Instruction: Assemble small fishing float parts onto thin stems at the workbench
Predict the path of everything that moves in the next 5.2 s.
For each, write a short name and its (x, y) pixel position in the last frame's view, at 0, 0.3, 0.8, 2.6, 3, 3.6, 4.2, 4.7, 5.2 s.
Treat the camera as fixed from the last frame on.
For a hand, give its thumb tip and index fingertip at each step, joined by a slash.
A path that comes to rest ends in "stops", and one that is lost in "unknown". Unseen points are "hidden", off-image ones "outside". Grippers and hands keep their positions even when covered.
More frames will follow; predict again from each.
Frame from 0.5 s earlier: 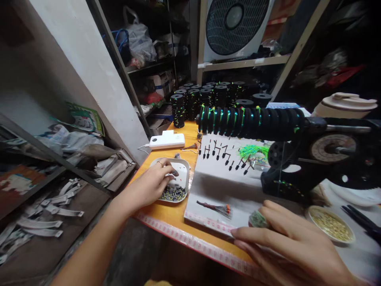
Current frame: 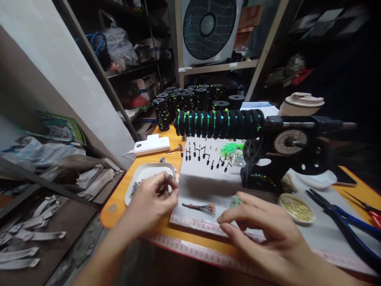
wire bundle with gray beads: (162, 184) (188, 206) (192, 210) hidden hidden (214, 220) (185, 218) (197, 219) (160, 210)
left hand: (174, 190)/(176, 194) (216, 214)/(207, 214) (223, 218)/(213, 222) unknown
right hand: (226, 222)/(222, 230) (235, 219)/(235, 226) (238, 225)/(238, 227) (244, 190)/(232, 184) (219, 249)/(216, 251) (224, 218)/(219, 223) (225, 218)/(216, 222) (223, 221)/(215, 222) (238, 210)/(237, 217)

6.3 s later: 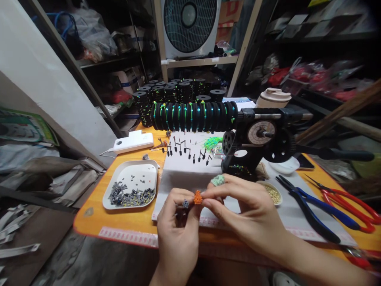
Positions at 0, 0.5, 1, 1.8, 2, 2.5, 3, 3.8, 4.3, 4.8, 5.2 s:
wire bundle with orange beads: (196, 199) (198, 205) (188, 203) (172, 207) (167, 213) (176, 211) (167, 205) (188, 212) stops
wire bundle with gray beads: (185, 205) (191, 207) (181, 206) (167, 213) (163, 220) (172, 219) (159, 211) (194, 208) (178, 221) (180, 221) (187, 221)
left hand: (199, 199)/(197, 208) (198, 205)/(200, 203) (200, 202)/(197, 211) (185, 205)/(186, 214) (180, 208)/(181, 220) (187, 206)/(187, 221) (169, 206)/(173, 204) (201, 206)/(204, 215) (178, 214)/(183, 218) (177, 215)/(183, 217) (183, 216)/(190, 219)
right hand: (205, 199)/(200, 200) (208, 204)/(210, 210) (209, 207)/(203, 206) (205, 202)/(201, 205) (204, 205)/(196, 208) (202, 207)/(196, 210) (211, 203)/(209, 209) (203, 205)/(200, 211) (204, 208)/(197, 214) (204, 209)/(198, 216) (202, 210)/(196, 214)

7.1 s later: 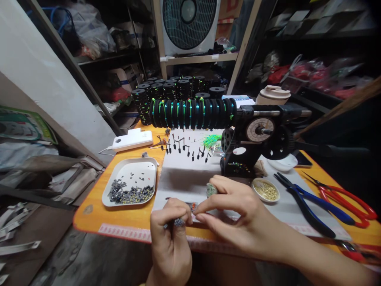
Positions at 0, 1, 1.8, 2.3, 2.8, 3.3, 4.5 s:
wire bundle with gray beads: (178, 222) (187, 226) (147, 264) outside (82, 214) hidden (158, 202)
left hand: (185, 214)/(188, 217) (185, 219)/(191, 218) (164, 233)/(154, 242) (180, 260)/(196, 263) (98, 198)/(113, 201) (143, 186)/(147, 188) (192, 214)/(184, 207)
right hand: (202, 210)/(199, 219) (200, 209)/(197, 214) (215, 197)/(201, 203) (200, 249)/(190, 255) unknown

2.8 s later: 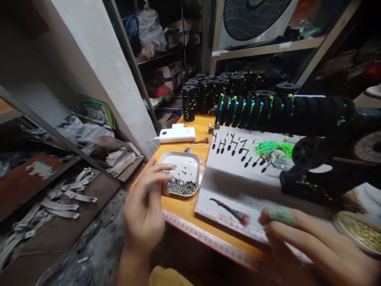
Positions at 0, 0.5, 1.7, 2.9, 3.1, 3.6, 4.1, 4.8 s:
wire bundle with gray beads: (149, 191) hidden (216, 201) (213, 205) (219, 214) (233, 233) (220, 266) (255, 217)
left hand: (160, 181)/(171, 187) (187, 179)/(191, 183) (260, 228)/(246, 216) (248, 222)/(245, 232) (253, 228)/(249, 239) (251, 234)/(266, 258) (256, 248)/(269, 254) (267, 219)/(265, 229)

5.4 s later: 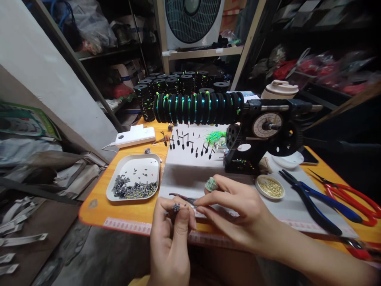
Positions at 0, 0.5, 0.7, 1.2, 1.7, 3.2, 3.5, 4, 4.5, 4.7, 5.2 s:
wire bundle with orange beads: (186, 199) (186, 199) (186, 199) (186, 199) (186, 199) (186, 199) (186, 199) (186, 199) (193, 203) (187, 181) (201, 190)
wire bundle with gray beads: (176, 208) (179, 207) (183, 204) (149, 209) (142, 212) (192, 186) (169, 212) (148, 199) (187, 201) (167, 187) (180, 200)
left hand: (183, 204)/(183, 220) (185, 203)/(186, 220) (187, 202)/(188, 215) (170, 197)/(164, 196) (160, 200)/(169, 192) (226, 194)/(223, 188) (199, 218)/(198, 227) (160, 185)/(169, 170) (186, 199)/(192, 202) (187, 185)/(185, 190) (204, 191)/(198, 193)
right hand: (207, 205)/(198, 209) (206, 204)/(196, 208) (207, 200)/(195, 203) (210, 205)/(203, 207) (213, 194)/(214, 200) unknown

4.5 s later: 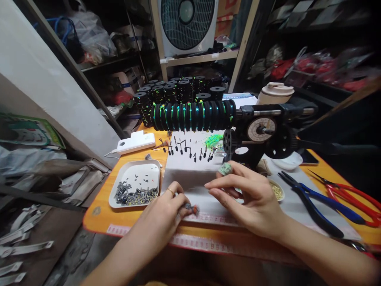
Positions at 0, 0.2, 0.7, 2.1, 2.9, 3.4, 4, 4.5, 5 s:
wire bundle with orange beads: (192, 209) (184, 189) (197, 197) (179, 208) (169, 214) (177, 211) (180, 211) stops
wire bundle with gray beads: (187, 207) (166, 193) (179, 206) (168, 218) (160, 224) (167, 214) (170, 214) stops
left hand: (186, 204)/(192, 208) (186, 191)/(184, 196) (202, 197)/(197, 198) (191, 209)/(195, 219) (182, 211)/(184, 225) (186, 212)/(189, 221) (190, 214)/(194, 222) stops
right hand: (214, 187)/(208, 190) (211, 192)/(204, 193) (207, 192)/(203, 198) (210, 205)/(205, 215) (219, 198)/(202, 203) (218, 197)/(204, 204) (218, 199)/(202, 204) (218, 200)/(202, 206) (216, 206)/(200, 210)

